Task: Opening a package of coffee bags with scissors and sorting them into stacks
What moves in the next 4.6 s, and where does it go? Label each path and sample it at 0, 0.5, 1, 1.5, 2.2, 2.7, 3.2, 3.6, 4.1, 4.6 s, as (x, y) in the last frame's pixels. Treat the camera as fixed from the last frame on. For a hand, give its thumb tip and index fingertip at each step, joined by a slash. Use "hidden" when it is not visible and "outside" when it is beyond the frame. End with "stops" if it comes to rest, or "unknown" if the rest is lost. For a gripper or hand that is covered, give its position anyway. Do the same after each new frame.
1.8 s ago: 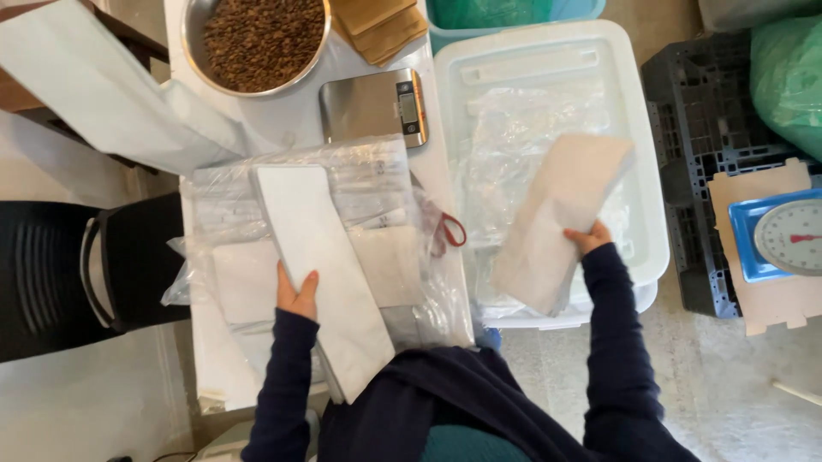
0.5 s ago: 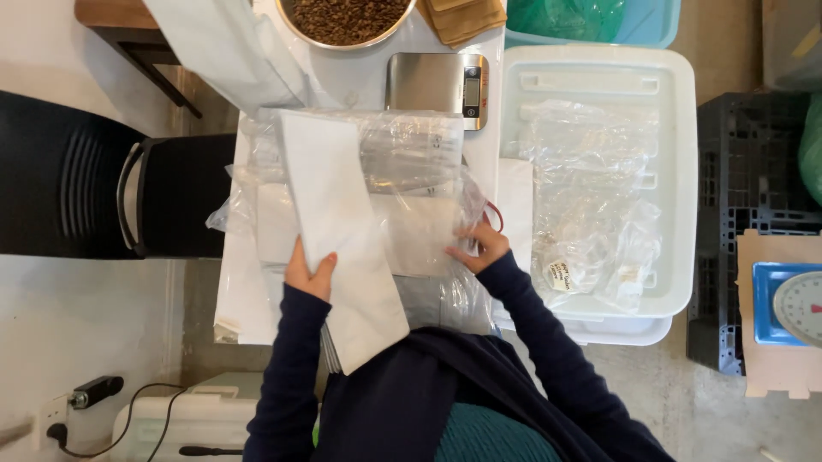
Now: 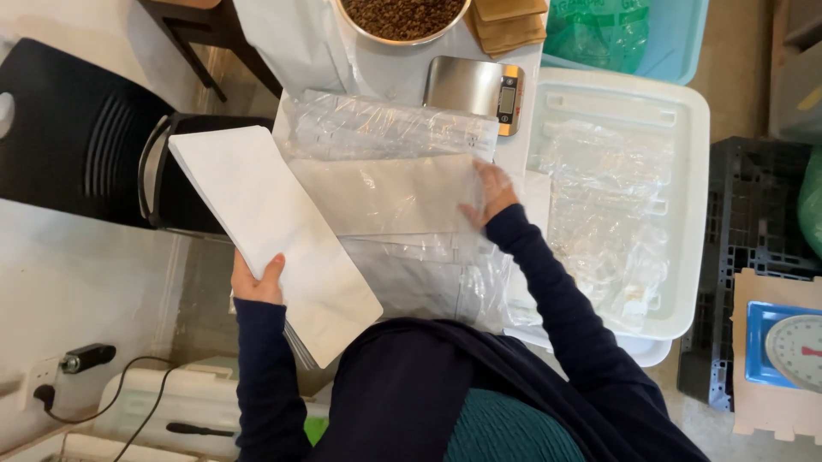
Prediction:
stack of white coffee bags: (274, 241) (269, 245) (326, 245) (382, 234) (386, 239) (311, 245) (308, 246) (321, 243) (336, 236) (374, 227)
thin bunch of white coffee bags: (388, 196) (384, 202) (438, 225) (668, 261) hidden hidden hidden hidden hidden hidden
clear plastic package of bags: (405, 250) (399, 256) (425, 259) (425, 259) (425, 259) (406, 258) (407, 246) (401, 249) (405, 248) (335, 235)
left hand: (285, 253)/(257, 231) (277, 256)/(249, 235) (329, 254)/(302, 232) (377, 245)/(363, 216) (382, 247)/(355, 215) (300, 255)/(265, 220) (297, 253)/(260, 220) (312, 253)/(282, 224) (327, 251)/(304, 220) (369, 240)/(349, 209)
right hand: (459, 207)/(474, 160) (418, 232)/(400, 191) (470, 259)/(465, 249) (679, 324)/(671, 310) (517, 247)/(520, 243) (422, 284)/(411, 238) (428, 263)/(434, 256) (394, 300)/(392, 260) (443, 290)/(449, 273) (699, 329)/(720, 340)

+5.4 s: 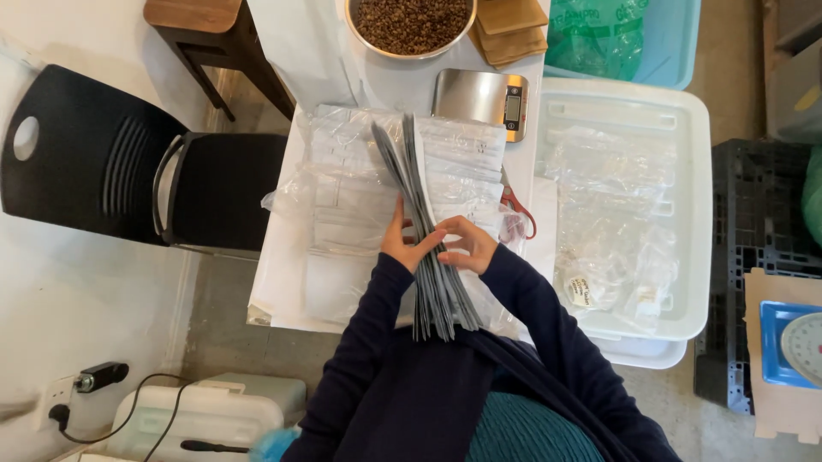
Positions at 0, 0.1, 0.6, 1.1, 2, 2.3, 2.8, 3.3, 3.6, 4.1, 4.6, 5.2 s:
stack of white coffee bags: (424, 231) (424, 231) (420, 230) (421, 229) (418, 228) (412, 229) stops
left hand: (446, 232)/(398, 195) (451, 232)/(401, 193) (445, 231)/(396, 198) (450, 231)/(397, 196) (435, 237)/(396, 205) (431, 237)/(394, 205) (433, 238)/(394, 206) (433, 236)/(395, 205) (434, 234)/(396, 202) (427, 229)/(395, 203) (428, 235)/(394, 203) (424, 238)/(391, 210)
right hand: (438, 260)/(437, 229) (443, 255)/(442, 229) (452, 252)/(449, 232) (464, 244)/(458, 224) (467, 257)/(453, 219) (474, 251)/(451, 240) (451, 265)/(441, 249) (441, 266)/(443, 239) (442, 260)/(439, 236) (467, 257)/(442, 244) (431, 272)/(435, 249) (442, 266)/(439, 237)

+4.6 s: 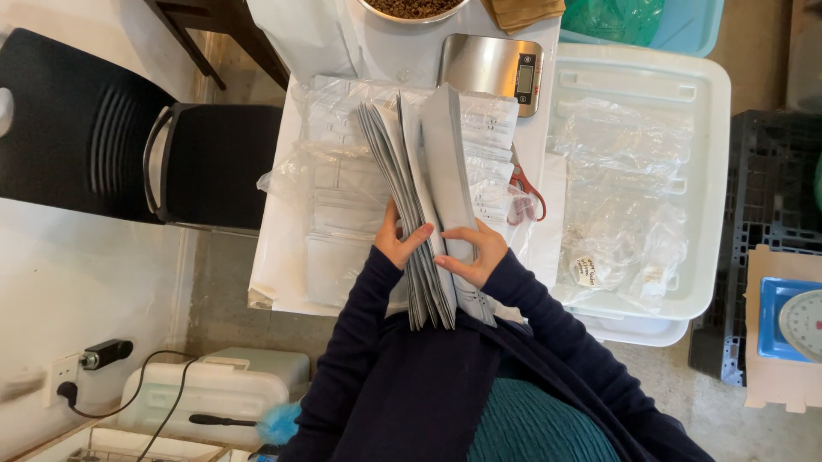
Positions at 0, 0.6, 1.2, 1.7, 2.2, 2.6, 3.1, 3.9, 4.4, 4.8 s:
stack of white coffee bags: hidden hidden hidden hidden hidden hidden (446, 204) (450, 204) (451, 204) (564, 202)
left hand: (435, 222)/(398, 186) (430, 224)/(394, 192) (432, 225)/(394, 191) (435, 223)/(396, 190) (429, 214)/(396, 185) (432, 214)/(398, 181) (421, 211)/(401, 182) (417, 212)/(403, 187) (423, 213)/(407, 190) (395, 218)/(385, 205)
right hand: (438, 261)/(443, 236) (450, 254)/(446, 223) (454, 251)/(443, 216) (453, 250)/(439, 220) (444, 258)/(434, 224) (432, 265)/(436, 217) (425, 263)/(435, 227) (440, 255)/(439, 221) (441, 210)/(469, 169) (581, 210)/(594, 190)

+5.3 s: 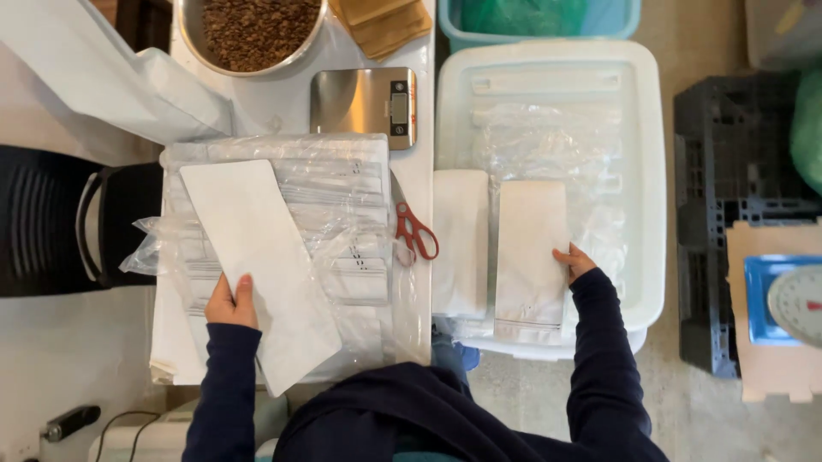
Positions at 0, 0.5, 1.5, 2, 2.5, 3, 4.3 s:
stack of white coffee bags: (261, 269) (237, 289) (264, 292) (213, 323) (220, 324) (231, 323) (272, 270)
stack of white coffee bags: (530, 259) (522, 242) stops
clear plastic package of bags: (340, 285) (340, 285) (295, 271) (271, 281) (252, 287) (272, 280) (179, 298)
left hand: (244, 274)/(232, 261) (215, 293)/(204, 281) (251, 309)/(251, 311) (196, 339)/(216, 340) (202, 340)/(215, 328) (222, 333)/(240, 333) (265, 283)/(250, 253)
right hand: (548, 248)/(551, 233) (438, 264)/(436, 258) (309, 317)/(298, 275) (287, 283)/(257, 258) (270, 335)/(264, 274) (328, 329)/(336, 306) (282, 275)/(287, 257)

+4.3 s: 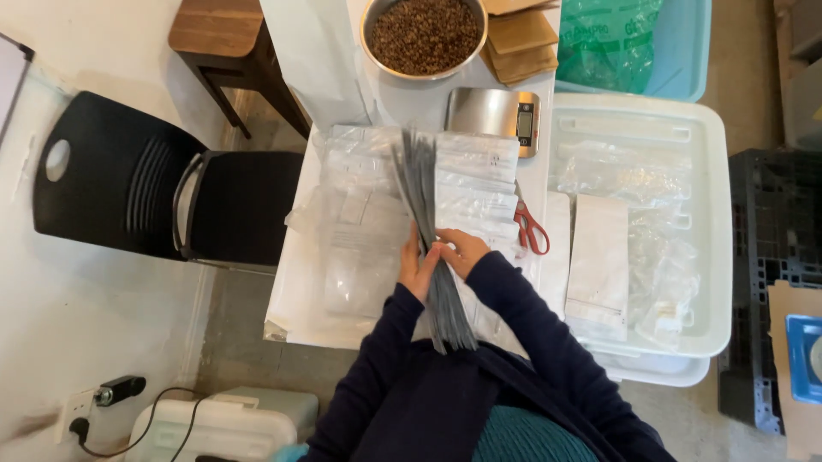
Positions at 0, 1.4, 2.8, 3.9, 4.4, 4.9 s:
right hand: (435, 244)/(435, 231) (451, 262)/(448, 244) (445, 274)/(451, 252) (471, 261)/(448, 249) (445, 274)/(444, 254) (462, 268)/(452, 244)

